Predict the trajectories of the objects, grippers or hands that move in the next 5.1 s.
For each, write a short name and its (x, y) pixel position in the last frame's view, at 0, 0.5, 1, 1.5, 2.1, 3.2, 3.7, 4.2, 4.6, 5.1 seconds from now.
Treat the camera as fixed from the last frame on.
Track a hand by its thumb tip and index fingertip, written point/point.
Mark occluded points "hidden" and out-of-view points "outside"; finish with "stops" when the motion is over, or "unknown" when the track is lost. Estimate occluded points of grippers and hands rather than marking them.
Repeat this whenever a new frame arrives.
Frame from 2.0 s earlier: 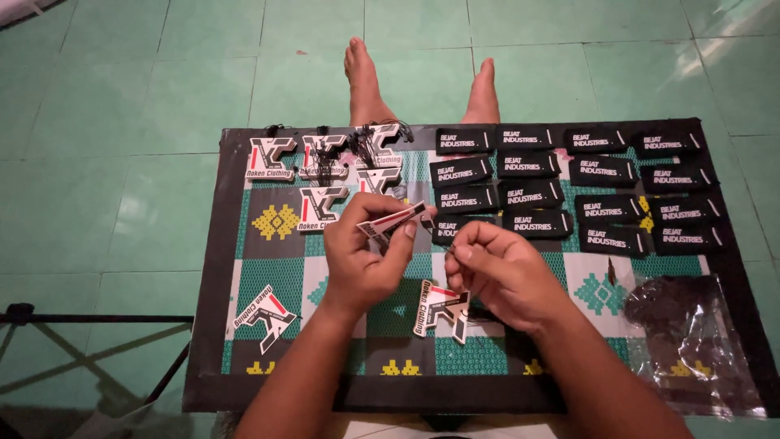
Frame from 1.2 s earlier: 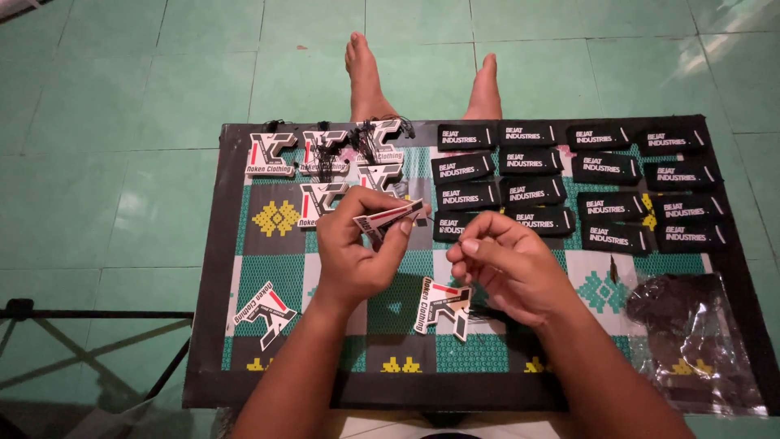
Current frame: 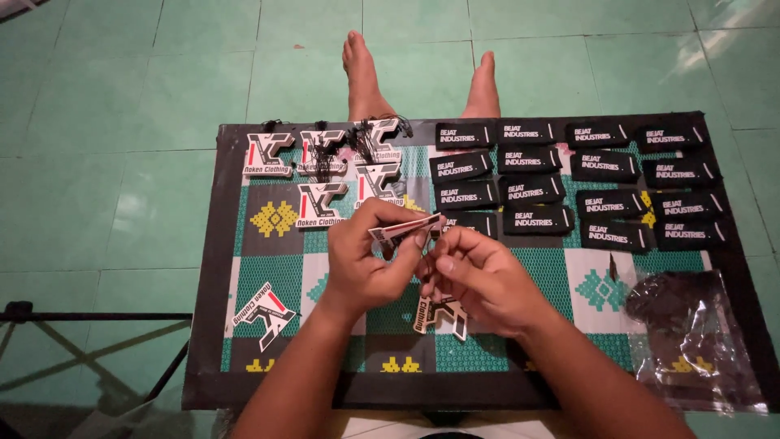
white logo hang tag with black string: (405, 229) (397, 225) (389, 220) (385, 221) (378, 218) (385, 217) (402, 225) (402, 225) (398, 225) (386, 218)
left hand: (415, 231)/(417, 219) (411, 223)/(412, 213) (399, 220)/(399, 208) (397, 218)/(400, 208) (387, 217)/(392, 205) (397, 218)/(399, 210) (412, 228)/(415, 218) (411, 230)/(417, 221) (406, 229)/(413, 218) (397, 223)/(403, 213)
right hand: (441, 262)/(437, 261) (447, 259)/(441, 258) (453, 247)/(448, 244) (457, 246)/(455, 238) (464, 244)/(463, 231) (463, 244)/(459, 227) (451, 255)/(445, 217) (449, 254)/(440, 247) (444, 264)/(438, 256) (454, 254)/(447, 246)

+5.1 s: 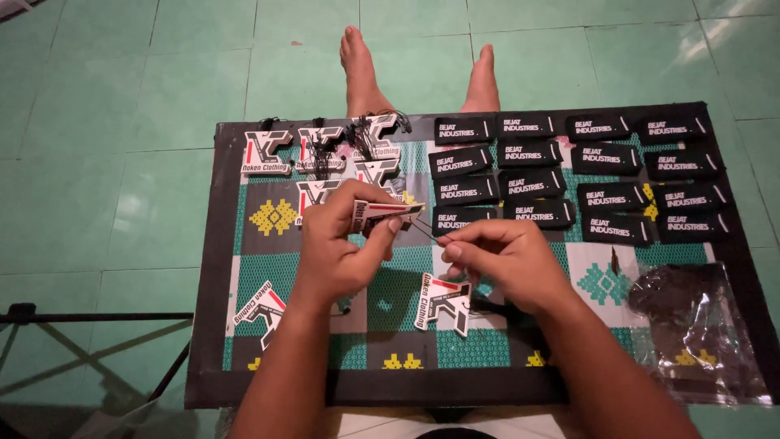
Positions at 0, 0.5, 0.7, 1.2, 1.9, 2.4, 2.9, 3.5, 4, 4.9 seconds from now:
white logo hang tag with black string: (384, 215) (381, 213) (383, 214) (383, 210) (384, 211) (395, 213) (437, 255) (447, 309) stops
left hand: (395, 219)/(400, 209) (391, 220)/(399, 210) (394, 222)/(399, 212) (393, 215)/(399, 204) (395, 214)/(400, 203) (398, 222)/(394, 179) (430, 270)/(444, 231) (444, 314)/(450, 284) (442, 317)/(444, 288) (448, 337)/(447, 284)
right hand: (452, 250)/(446, 242) (478, 221)/(467, 207) (481, 220)/(470, 204) (478, 222)/(476, 206) (482, 224)/(481, 207) (487, 220)/(488, 206) (527, 259)/(532, 241) (533, 310)/(531, 299) (522, 306)/(521, 300) (518, 317)/(516, 312)

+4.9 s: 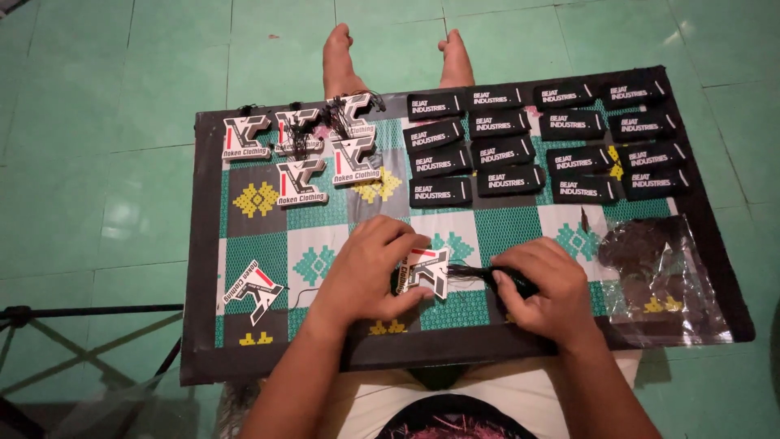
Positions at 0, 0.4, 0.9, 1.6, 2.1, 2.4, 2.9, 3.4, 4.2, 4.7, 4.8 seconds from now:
stack of white logo hang tags with black strings: (425, 274) (428, 273) (430, 270) (430, 265) (431, 266) (432, 258) (437, 232) (435, 215) (420, 221) (430, 247) (430, 254)
left hand: (430, 293)/(427, 245) (425, 301)/(423, 247) (423, 290)/(421, 250) (421, 289)/(415, 247) (423, 288)/(420, 248) (417, 276)/(425, 241) (411, 245)/(428, 224) (447, 245)/(395, 162) (438, 236)/(397, 184) (440, 269)/(404, 198) (443, 267)/(407, 198)
right hand: (494, 270)/(493, 265) (471, 278)/(470, 265) (483, 281)/(481, 278) (485, 279)/(484, 277) (482, 276)/(478, 267) (473, 273)/(469, 260) (434, 260)/(439, 223) (443, 229)/(453, 214) (426, 240)/(439, 236) (427, 290)/(427, 217) (425, 292)/(423, 231)

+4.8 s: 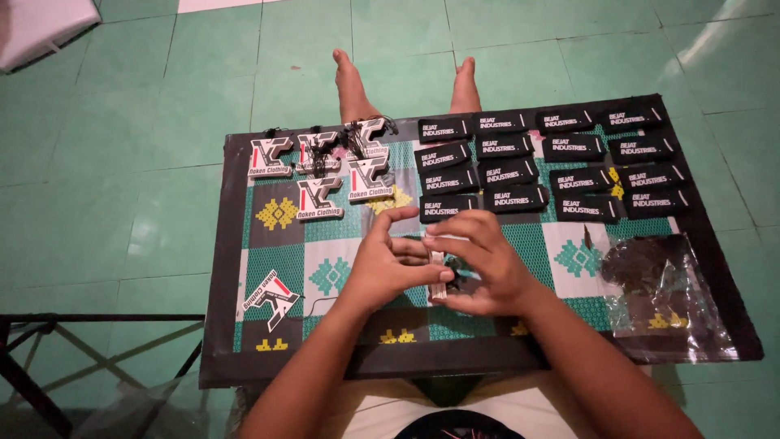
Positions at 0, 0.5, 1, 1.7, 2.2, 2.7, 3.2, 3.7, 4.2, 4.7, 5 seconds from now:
stack of white logo hang tags with black strings: (436, 268) (435, 270) (439, 267) (446, 272) (446, 287) (432, 246) (436, 253) (428, 240) stops
left hand: (447, 278)/(415, 214) (444, 272)/(418, 217) (448, 269)/(417, 214) (430, 267)/(434, 222) (436, 282)/(442, 215) (428, 249)/(398, 190) (443, 263)/(442, 230) (428, 232)/(424, 226) (435, 239)/(427, 232) (420, 231)/(416, 222) (419, 231)/(416, 222)
right hand: (430, 300)/(428, 243) (429, 298)/(428, 244) (423, 297)/(428, 239) (427, 308)/(440, 242) (441, 334)/(432, 258) (436, 276)/(444, 231) (441, 261)/(452, 251) (424, 266)/(453, 218) (434, 251)/(443, 221) (422, 267)/(449, 210) (424, 267)/(442, 217)

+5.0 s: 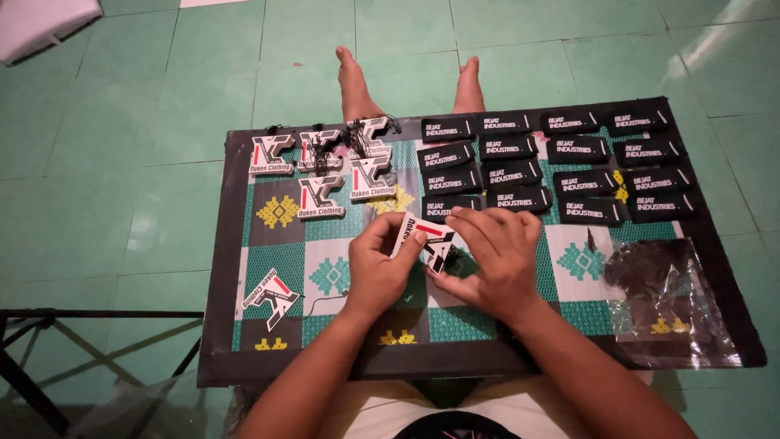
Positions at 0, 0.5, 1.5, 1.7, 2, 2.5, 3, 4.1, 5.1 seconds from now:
stack of white logo hang tags with black strings: (427, 241) (428, 241) (413, 239) (429, 246) (440, 249) (446, 249) (446, 251) (415, 230) (408, 228)
left hand: (421, 232)/(418, 223) (424, 232)/(421, 225) (414, 238)/(414, 232) (425, 246)/(429, 238) (436, 251)/(439, 243) (435, 251)/(444, 243) (434, 255)/(449, 242) (401, 229)/(411, 219) (397, 224)/(407, 218)
right hand: (426, 269)/(445, 219) (422, 275)/(444, 222) (438, 271)/(445, 219) (458, 249)/(458, 223) (461, 236)/(473, 264) (468, 239)/(474, 268) (467, 239)/(473, 267) (449, 253)/(452, 266) (463, 253)/(468, 268)

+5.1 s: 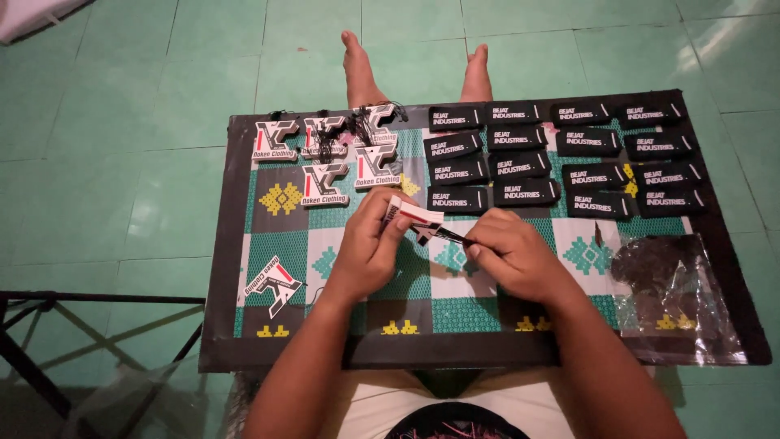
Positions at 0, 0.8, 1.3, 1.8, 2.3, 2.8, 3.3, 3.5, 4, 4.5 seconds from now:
stack of white logo hang tags with black strings: (416, 218) (436, 223) (469, 233) (474, 232) (439, 214) (424, 210) (434, 215) (439, 221) (450, 228) (445, 232)
left hand: (405, 213)/(415, 208) (426, 222)/(431, 214) (462, 241)/(460, 220) (459, 234)/(466, 209) (431, 201)/(441, 195) (411, 199)/(425, 192) (423, 205)/(433, 201) (424, 209)/(435, 204) (433, 211)/(455, 197) (449, 261)/(456, 202)
right hand: (470, 245)/(474, 260) (461, 247)/(456, 244) (450, 276)/(453, 233) (458, 256)/(459, 263) (464, 243)/(467, 258) (474, 237)/(478, 268) (504, 223)/(506, 254) (504, 216)/(508, 250) (503, 214)/(507, 243) (502, 210)/(506, 240)

